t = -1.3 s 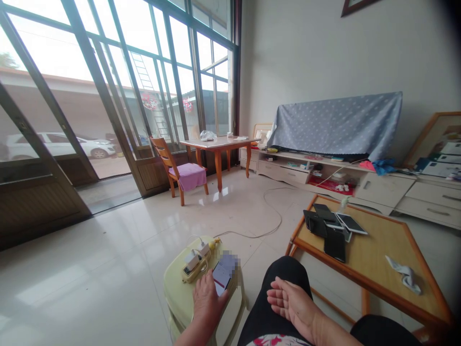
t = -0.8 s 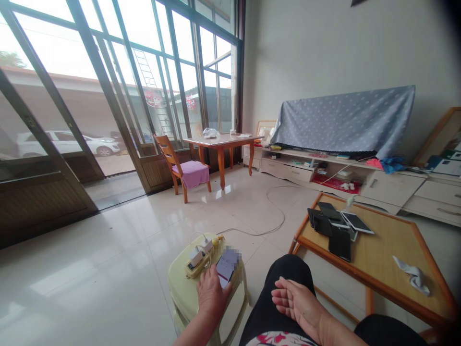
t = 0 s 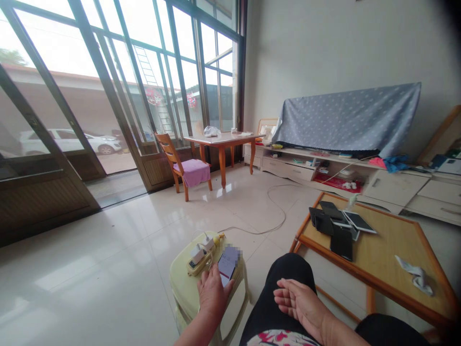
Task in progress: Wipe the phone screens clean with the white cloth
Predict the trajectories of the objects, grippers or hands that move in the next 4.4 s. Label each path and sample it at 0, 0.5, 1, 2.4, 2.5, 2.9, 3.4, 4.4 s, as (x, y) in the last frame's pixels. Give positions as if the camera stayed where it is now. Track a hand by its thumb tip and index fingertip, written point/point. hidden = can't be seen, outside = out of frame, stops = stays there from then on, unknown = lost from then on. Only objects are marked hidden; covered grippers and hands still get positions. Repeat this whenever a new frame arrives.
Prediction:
left hand: (229, 281)/(217, 264) (229, 280)/(217, 264) (230, 279)/(216, 264) (258, 315)/(247, 283) (259, 317)/(251, 287) (256, 301)/(252, 281) (264, 300)/(262, 281) (326, 244)/(323, 248)
right hand: (282, 280)/(279, 285) (281, 280)/(279, 285) (281, 281)/(279, 285) (299, 288)/(294, 292) (301, 290)/(296, 294) (310, 295)/(305, 301) (317, 301)/(313, 306) (376, 291)/(374, 303)

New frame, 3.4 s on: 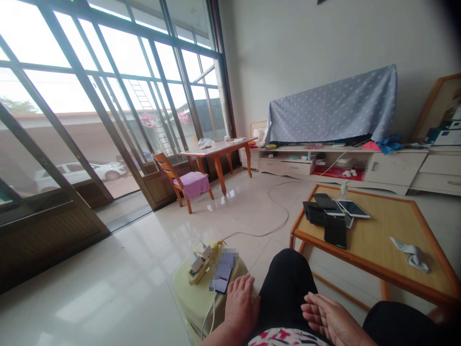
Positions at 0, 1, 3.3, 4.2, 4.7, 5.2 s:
small white cloth: (411, 255) (411, 255) (405, 240) hidden hidden hidden
left hand: (256, 298)/(255, 280) (313, 235)/(311, 240) (308, 209)/(302, 205) (360, 187)/(360, 178) unknown
right hand: (307, 293)/(306, 298) (360, 274)/(362, 287) (424, 234)/(426, 233) unknown

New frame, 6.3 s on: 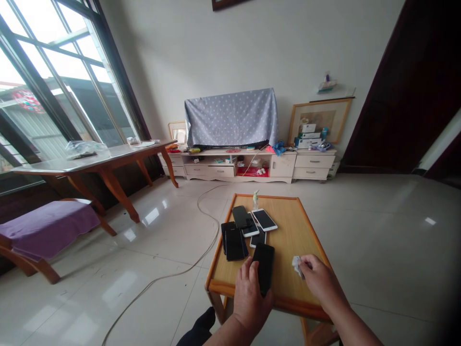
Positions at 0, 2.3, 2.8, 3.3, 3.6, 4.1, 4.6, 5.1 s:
small white cloth: (297, 265) hidden hidden (272, 262) (275, 263) (276, 256) (267, 259) (267, 250)
black smartphone with back sticker: (262, 267) hidden hidden (275, 264) stops

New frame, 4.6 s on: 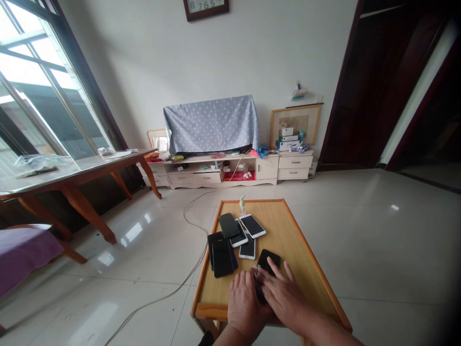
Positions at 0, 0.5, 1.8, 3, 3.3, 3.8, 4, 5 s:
small white cloth: (257, 272) (257, 261) (271, 264) (262, 273) (265, 268) (271, 266) (271, 267) (262, 275)
left hand: (265, 295)/(255, 270) (267, 297)/(256, 271) (266, 296)/(250, 269) (263, 292)/(250, 269) (266, 294)/(251, 271) (281, 335)/(266, 302) (281, 339)/(265, 308) (268, 295)/(252, 271)
right hand: (264, 280)/(255, 270) (263, 267)/(256, 258) (275, 276)/(267, 265) (272, 282)/(262, 270) (273, 275)/(265, 266) (277, 269)/(269, 261) (277, 271)/(271, 261) (271, 287)/(262, 274)

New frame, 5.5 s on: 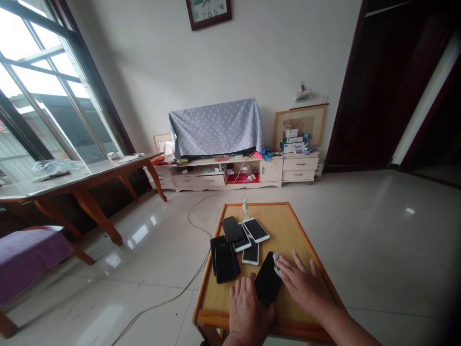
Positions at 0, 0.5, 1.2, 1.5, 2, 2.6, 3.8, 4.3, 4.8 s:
small white cloth: (277, 263) (277, 260) (281, 272) (279, 277) (271, 280) (273, 278) (298, 249) (270, 264) (285, 252)
black smartphone with back sticker: (269, 279) (270, 279) (270, 277) (272, 277) (269, 269) (277, 271) (281, 275) (272, 271) (274, 278)
left hand: (270, 306)/(255, 278) (268, 305)/(255, 277) (272, 306)/(262, 286) (268, 298)/(266, 292) (268, 297)/(265, 282) (266, 293)/(269, 287) (271, 292)/(273, 296) (262, 284)/(264, 295) (265, 288)/(269, 298)
right hand: (279, 280)/(271, 268) (278, 272)/(273, 259) (287, 280)/(280, 277) (284, 277)/(279, 276) (277, 277)/(273, 280) (278, 268)/(275, 273) (305, 249)/(303, 250) (282, 268)/(276, 266) (291, 258)/(289, 259)

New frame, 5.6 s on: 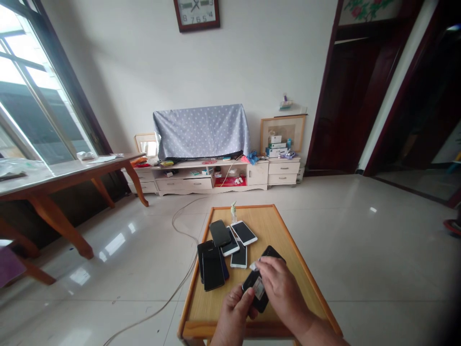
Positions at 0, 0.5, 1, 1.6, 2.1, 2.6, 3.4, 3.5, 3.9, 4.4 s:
small white cloth: (254, 266) (255, 262) (250, 271) (281, 246) (286, 248) (300, 249) (272, 259) (262, 278) (266, 273) (258, 277)
black smartphone with back sticker: (262, 279) (254, 268) (250, 261) (269, 272) (280, 281) (280, 288) (265, 280) (261, 276) stops
left hand: (254, 290)/(257, 299) (243, 285)/(246, 286) (243, 282)/(240, 283) (255, 297)/(258, 285) (261, 295)/(248, 271) (262, 295)/(266, 293) (250, 291)/(252, 284) stops
right hand: (268, 271)/(257, 261) (265, 269)/(258, 264) (262, 281)/(258, 278) (294, 249)/(287, 251) (291, 255)/(289, 253) (303, 247)/(303, 248) (278, 267)/(272, 266) (271, 279)/(266, 281) (273, 276)/(270, 278) (268, 276)/(265, 278)

